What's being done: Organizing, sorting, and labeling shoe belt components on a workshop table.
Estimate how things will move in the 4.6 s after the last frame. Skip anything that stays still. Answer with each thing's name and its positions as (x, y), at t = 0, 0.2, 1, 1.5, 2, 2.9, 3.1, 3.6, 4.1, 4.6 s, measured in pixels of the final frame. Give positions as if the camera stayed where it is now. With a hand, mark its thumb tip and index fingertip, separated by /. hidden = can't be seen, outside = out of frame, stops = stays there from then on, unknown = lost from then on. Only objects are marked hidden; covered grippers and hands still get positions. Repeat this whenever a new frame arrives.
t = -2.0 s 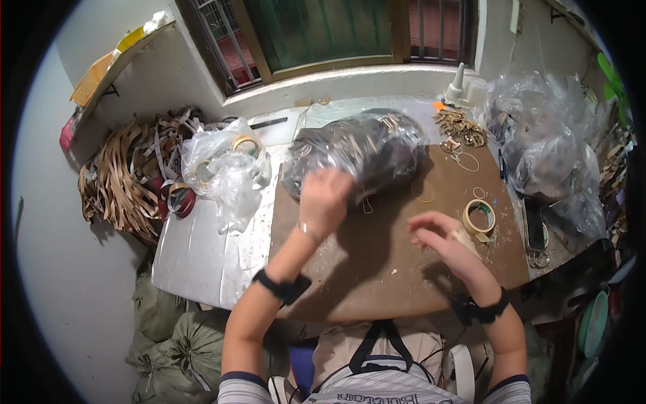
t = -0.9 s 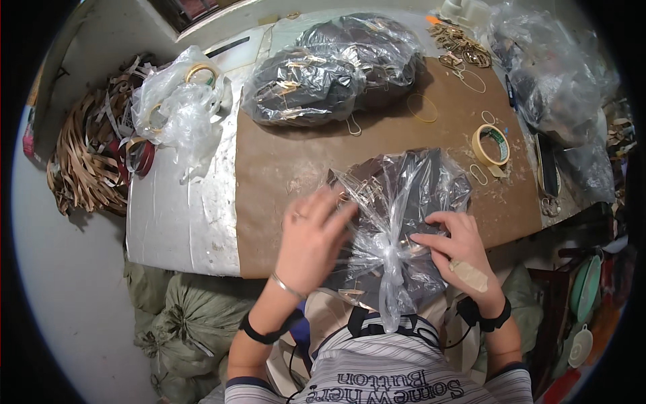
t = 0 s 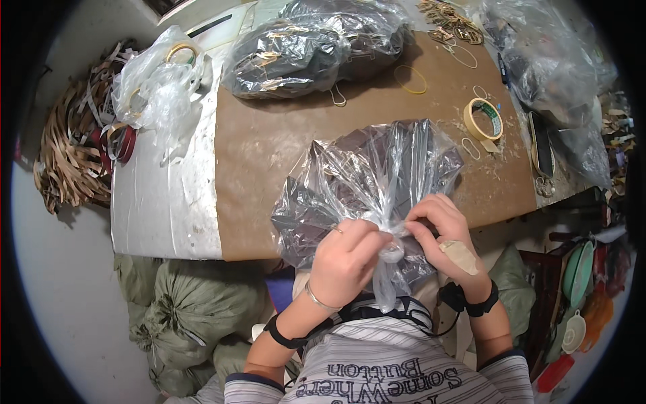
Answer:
clear plastic bag: (365, 197) (373, 198) (374, 205) (361, 202) (349, 209) (335, 228) (328, 228) (355, 216) (369, 202) (363, 190)
pile of buckled leather straps: hidden hidden hidden hidden hidden hidden hidden (368, 240) (377, 232) (363, 207)
left hand: (381, 257)/(385, 228) (255, 220)/(251, 221) (356, 242)/(370, 213) (299, 210)/(303, 179) (263, 285)/(246, 297) (220, 263)/(209, 223) (211, 270)/(186, 248) (291, 289)/(267, 211) (321, 269)/(312, 207) (304, 247)/(317, 232)
right hand: (413, 226)/(416, 221) (417, 216)/(420, 214) (513, 172)/(511, 175) (465, 148)/(453, 146) (377, 274)/(354, 247) (572, 262)/(576, 268) (506, 294)/(486, 304) (446, 254)/(455, 167) (413, 236)/(407, 190) (416, 228)/(401, 190)

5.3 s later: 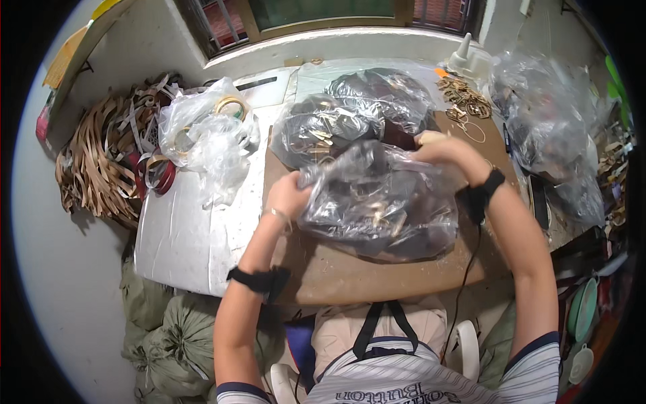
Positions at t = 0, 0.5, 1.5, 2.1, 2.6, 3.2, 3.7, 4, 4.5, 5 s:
clear plastic bag: (378, 202) (385, 205) (407, 124) (351, 263) (198, 170) (214, 155) (206, 163) (201, 161) (209, 165) (209, 165)
spare masking tape roll with green core: (230, 109) (230, 109) (230, 109) (230, 109) (230, 109) (228, 116) (226, 121) (189, 144) (193, 145) (193, 146)
plastic bag of black straps: (321, 129) (314, 132) hidden (293, 122) stops
plastic bag of brown straps: (384, 98) (376, 99) hidden (368, 81) stops
pile of buckled leather straps: (378, 207) (396, 216) (368, 148) stops
left hand: (308, 187)/(304, 177) (347, 241)/(354, 196) (312, 96)/(317, 81) (322, 297)/(338, 279) (227, 186)/(213, 181) (238, 176)/(238, 168) (221, 183)/(216, 168) (220, 190)/(216, 179) (201, 210)/(202, 193) (367, 308)/(386, 293)
right hand: (404, 157)/(417, 144) (384, 152)/(358, 119) (496, 90)/(482, 76) (378, 341)/(364, 333) (400, 165)/(383, 154) (235, 110)/(216, 95) (231, 118)/(232, 106) (186, 169)/(176, 158) (206, 178)/(194, 162) (499, 221)/(498, 215)

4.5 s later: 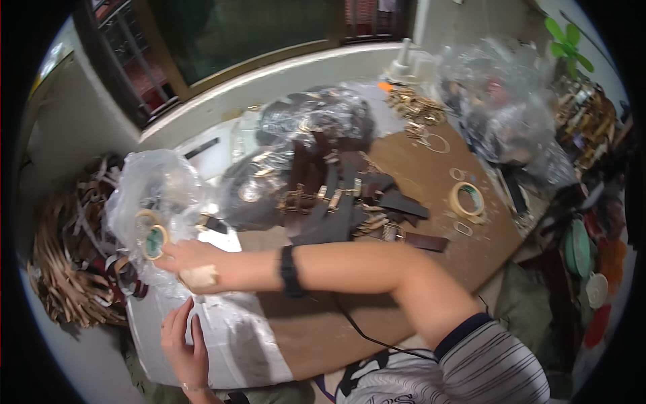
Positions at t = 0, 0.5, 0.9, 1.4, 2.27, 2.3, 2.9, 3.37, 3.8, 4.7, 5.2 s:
masking tape roll: (467, 200) (467, 200) (481, 221) (492, 295) (493, 275) (493, 276) (498, 281) (495, 296) (473, 296) (442, 288) (428, 306)
dark strap with gold buckle: hidden hidden hidden (399, 208) (364, 202) (363, 202) (406, 232) (398, 301) (401, 298) (400, 301) (392, 304)
left hand: (196, 320)/(189, 302) (396, 351)/(409, 334) (431, 312)/(427, 294) (448, 323)/(442, 325) (316, 224)/(302, 200) (309, 222)/(296, 200) (369, 236)/(361, 220) (401, 278)/(409, 261) (397, 312)/(395, 291) (388, 307)/(386, 301) (405, 328)/(402, 308)
right hand: (184, 280)/(164, 266) (487, 226)/(483, 220) (479, 237)/(474, 223) (458, 306)/(459, 301) (468, 281)/(468, 273) (467, 282)/(466, 274) (476, 291)/(474, 286) (475, 311)/(470, 303) (434, 316)/(429, 303) (415, 305)/(404, 287) (408, 321)/(403, 314)

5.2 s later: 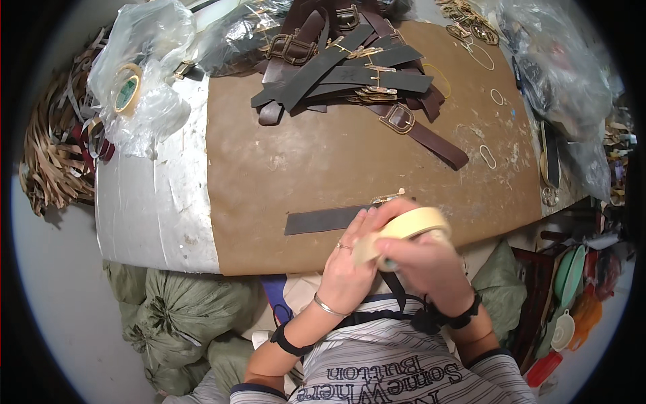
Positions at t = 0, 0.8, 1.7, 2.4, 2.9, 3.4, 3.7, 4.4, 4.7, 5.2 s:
masking tape roll: (415, 230) (444, 220) (485, 242) (466, 257) (491, 248) (438, 205) (440, 208) (484, 229) (481, 229) (494, 242)
dark strap with gold buckle: (368, 214) (383, 212) (383, 212) (192, 174) stops
dark strap with gold buckle: (341, 49) (341, 49) (341, 49) (338, 49) (385, 207) (383, 213) (384, 211) (380, 227) (213, 178) (211, 185)
dark strap with gold buckle: (380, 79) (380, 79) (380, 79) (380, 79) (380, 79) (380, 79) (380, 79) (380, 79) (380, 79) (386, 150)
left hand: (375, 254)/(380, 226) (374, 247)/(381, 228) (390, 210)/(370, 200) (329, 69)/(310, 49) (347, 223)/(357, 200) (382, 249)/(390, 223) (383, 236)/(386, 211) (392, 231)/(374, 225) (232, 171)/(210, 150) (364, 165)/(373, 121)
right hand: (380, 243)/(376, 231) (401, 208)/(405, 197) (445, 227)/(452, 217) (431, 255)/(431, 219) (446, 251)/(439, 230) (394, 212)/(394, 203) (403, 207)/(404, 200) (449, 212)/(452, 206) (454, 216)/(451, 211) (457, 236)/(453, 210)

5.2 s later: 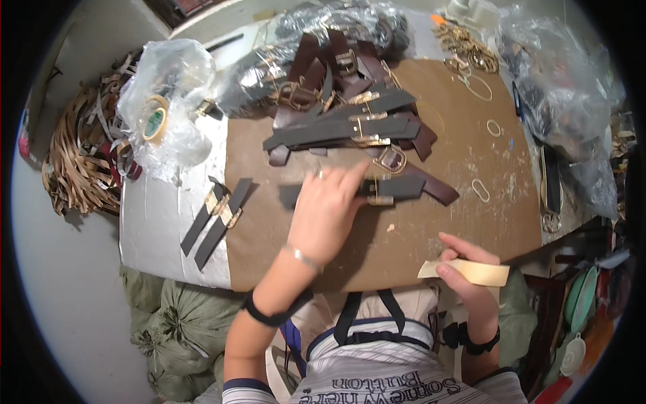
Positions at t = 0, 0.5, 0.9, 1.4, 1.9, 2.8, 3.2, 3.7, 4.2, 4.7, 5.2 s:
masking tape roll: (478, 273) (434, 255) (439, 254) (434, 270) (475, 273) (424, 213) (416, 224) (421, 219) (439, 263) (492, 268) (469, 284)
dark strap with gold buckle: (376, 189) (378, 256) (386, 254) (389, 254) (380, 252) (229, 215) (229, 215) (229, 215) (229, 215) hidden hidden
dark strap with gold buckle: (371, 185) (370, 224) (370, 224) (370, 224) (370, 224) (367, 226) (367, 225) (368, 222) (371, 220) (224, 214) (230, 223)
dark strap with gold buckle: hidden (360, 127) (360, 127) (360, 127) (360, 127) (360, 127) (360, 127) (360, 127) (360, 127) (360, 127) (371, 163)
left hand: (359, 201)/(365, 163) (366, 285)/(366, 272) (377, 280)/(380, 258) (384, 247)/(378, 245) (376, 261)/(366, 242) (345, 257)/(354, 241) (364, 263)/(370, 241) (374, 243)/(368, 219) (371, 220)/(359, 216) (246, 227)/(223, 214) (351, 180)/(362, 160)
right hand: (442, 267)/(439, 243) (390, 251)/(384, 238) (402, 249)/(405, 237) (396, 254)/(401, 248) (447, 256)/(451, 254) (381, 222)/(368, 190) (375, 224)/(367, 194) (383, 220)/(387, 215) (392, 257)/(390, 255) (468, 257)/(467, 247) (438, 287)/(438, 250)

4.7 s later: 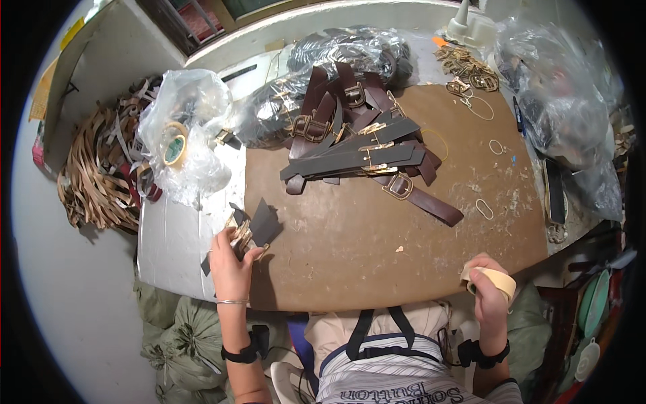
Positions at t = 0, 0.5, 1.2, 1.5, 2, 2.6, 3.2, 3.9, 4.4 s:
masking tape roll: (495, 283) (473, 298) (440, 273) (438, 277) (440, 285) (447, 295) (483, 300) (468, 294) (450, 244)
dark strap with gold buckle: (369, 157) (380, 190) (391, 275) (392, 275) (400, 274) (402, 276) (396, 273) (258, 256) (258, 256)
dark strap with gold buckle: hidden hidden (385, 216) (385, 216) (385, 216) (385, 216) (385, 216) (384, 222) (394, 259)
left hand: (265, 249)/(244, 237) (362, 205)/(372, 187) (383, 304)/(384, 291) (388, 300)/(390, 279) (394, 268)/(389, 268) (399, 267)/(391, 266) (404, 271)/(388, 261) (368, 232)/(372, 214) (384, 298)/(394, 286)
right hand: (472, 273)/(471, 264) (443, 302)/(443, 268) (405, 274)/(398, 260) (403, 274)/(404, 259) (406, 272)/(409, 267) (413, 277)/(415, 274) (453, 284)/(458, 277) (437, 294)/(441, 258) (408, 255)/(401, 245)

